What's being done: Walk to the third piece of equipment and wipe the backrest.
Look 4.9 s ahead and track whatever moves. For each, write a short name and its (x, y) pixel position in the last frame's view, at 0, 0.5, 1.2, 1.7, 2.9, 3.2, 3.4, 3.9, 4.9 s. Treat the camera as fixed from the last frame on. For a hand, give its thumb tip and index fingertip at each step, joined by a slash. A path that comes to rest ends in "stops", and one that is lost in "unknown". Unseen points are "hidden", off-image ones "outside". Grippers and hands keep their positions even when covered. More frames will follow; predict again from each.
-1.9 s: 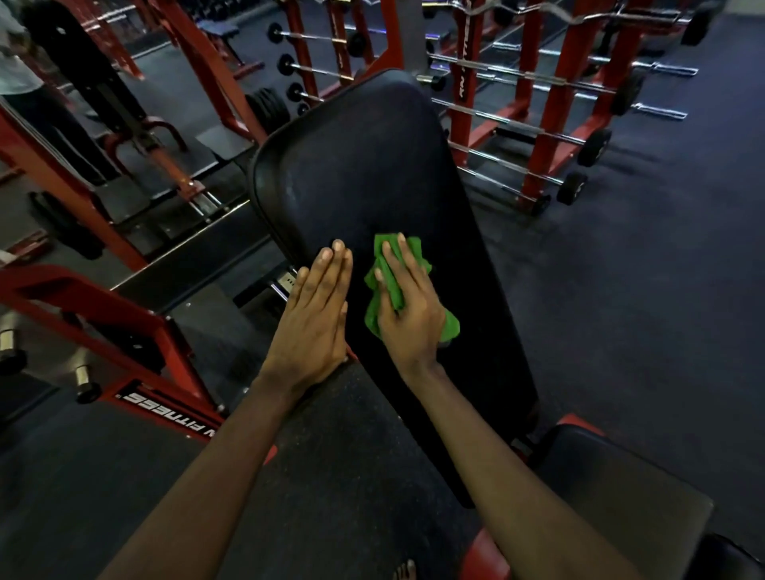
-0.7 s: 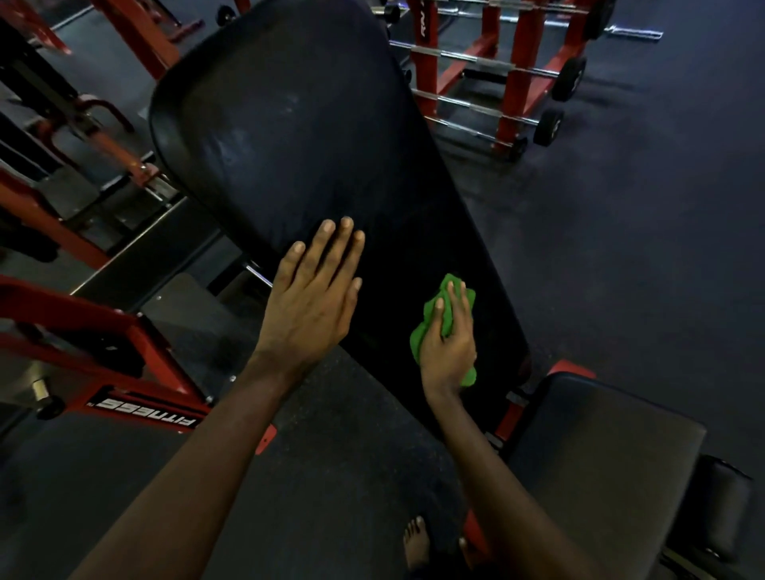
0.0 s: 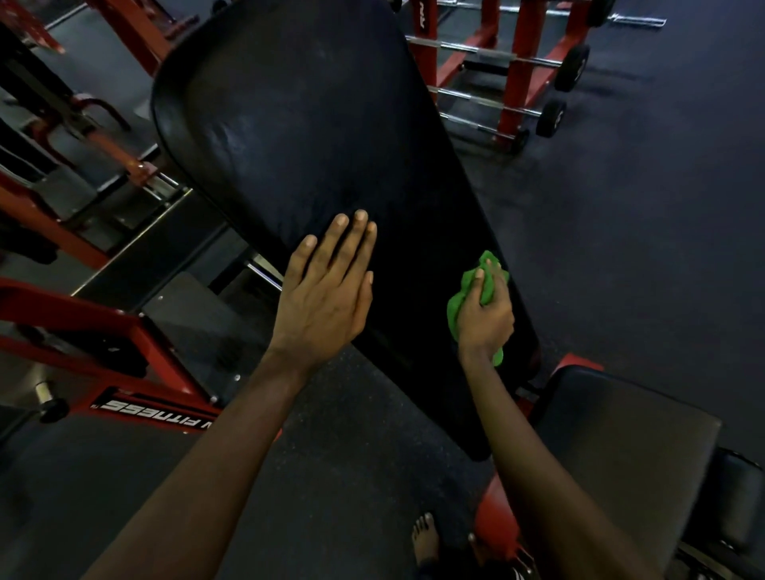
green and dark towel bundle: (477, 305) (462, 352) (472, 359) (472, 278) (486, 264) (512, 308) (488, 307) (486, 388) (499, 281)
left hand: (364, 266)/(362, 218) (364, 267)/(364, 219) (407, 324)/(424, 293) (409, 327)/(425, 294) (421, 327)/(432, 297) stops
right hand: (474, 275)/(484, 262) (458, 341)/(470, 323) (474, 342)/(484, 325) (461, 263)/(468, 240) (478, 243)/(483, 225) (514, 287)/(517, 281) (484, 294)/(491, 279) (488, 371)/(494, 359) (501, 256)/(506, 244)

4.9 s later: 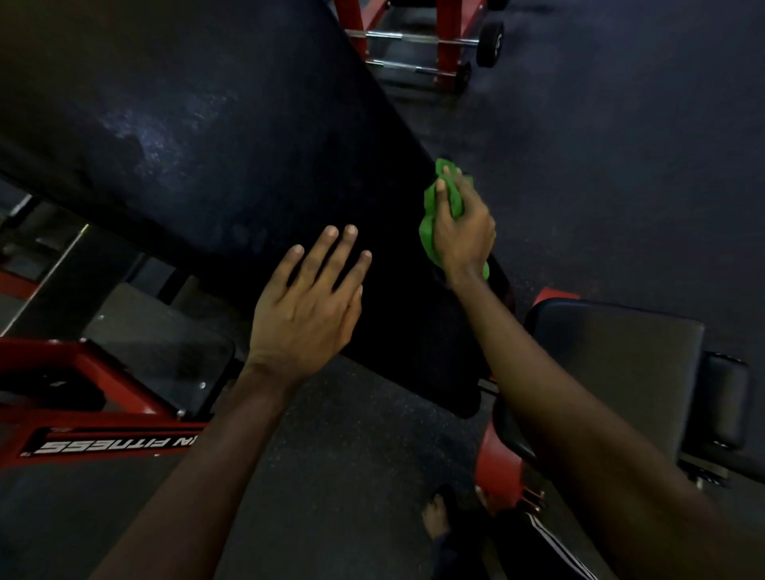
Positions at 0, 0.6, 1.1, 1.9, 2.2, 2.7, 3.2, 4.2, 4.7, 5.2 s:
green and dark towel bundle: (448, 215) (361, 216) (420, 345) (458, 344) (461, 368) (456, 291) (496, 285) (467, 270) (484, 272) (501, 430)
left hand: (357, 282)/(362, 243) (293, 287)/(253, 217) (305, 288)/(268, 219) (380, 305)/(377, 259) (397, 315)/(406, 267) (419, 320)/(425, 282) (426, 320)/(427, 281) (426, 321)/(429, 282) (422, 322)/(422, 285) (439, 321)/(434, 283)
right hand: (444, 184)/(449, 170) (327, 219)/(322, 178) (404, 346)/(399, 313) (449, 332)/(457, 311) (454, 359)/(459, 331) (445, 276)/(449, 253) (500, 267)/(500, 261) (466, 250)/(469, 236) (481, 270)/(482, 256) (489, 383)/(488, 383)

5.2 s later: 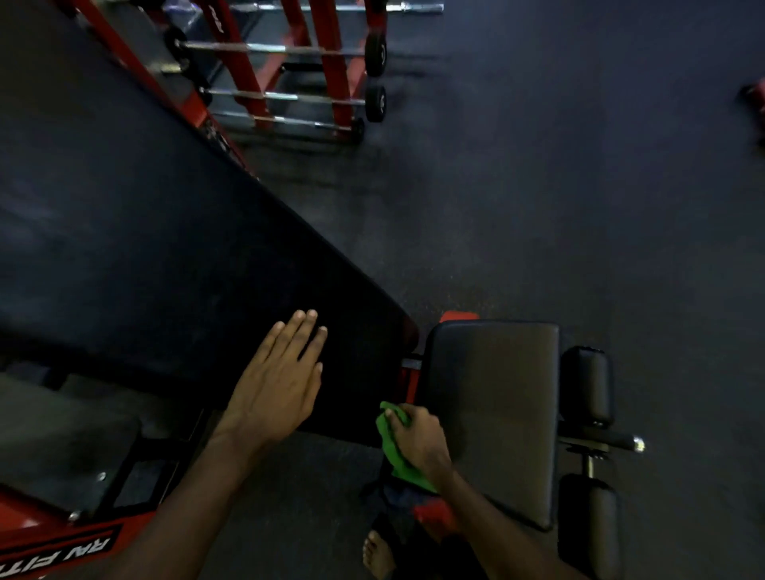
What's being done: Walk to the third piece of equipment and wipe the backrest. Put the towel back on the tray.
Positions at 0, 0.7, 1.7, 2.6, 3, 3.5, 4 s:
green and dark towel bundle: (404, 452) (340, 185) hidden hidden hidden hidden outside
left hand: (317, 362)/(314, 328) outside/(16, 147) unknown
right hand: (388, 409)/(390, 410) (303, 72)/(310, 125) unknown

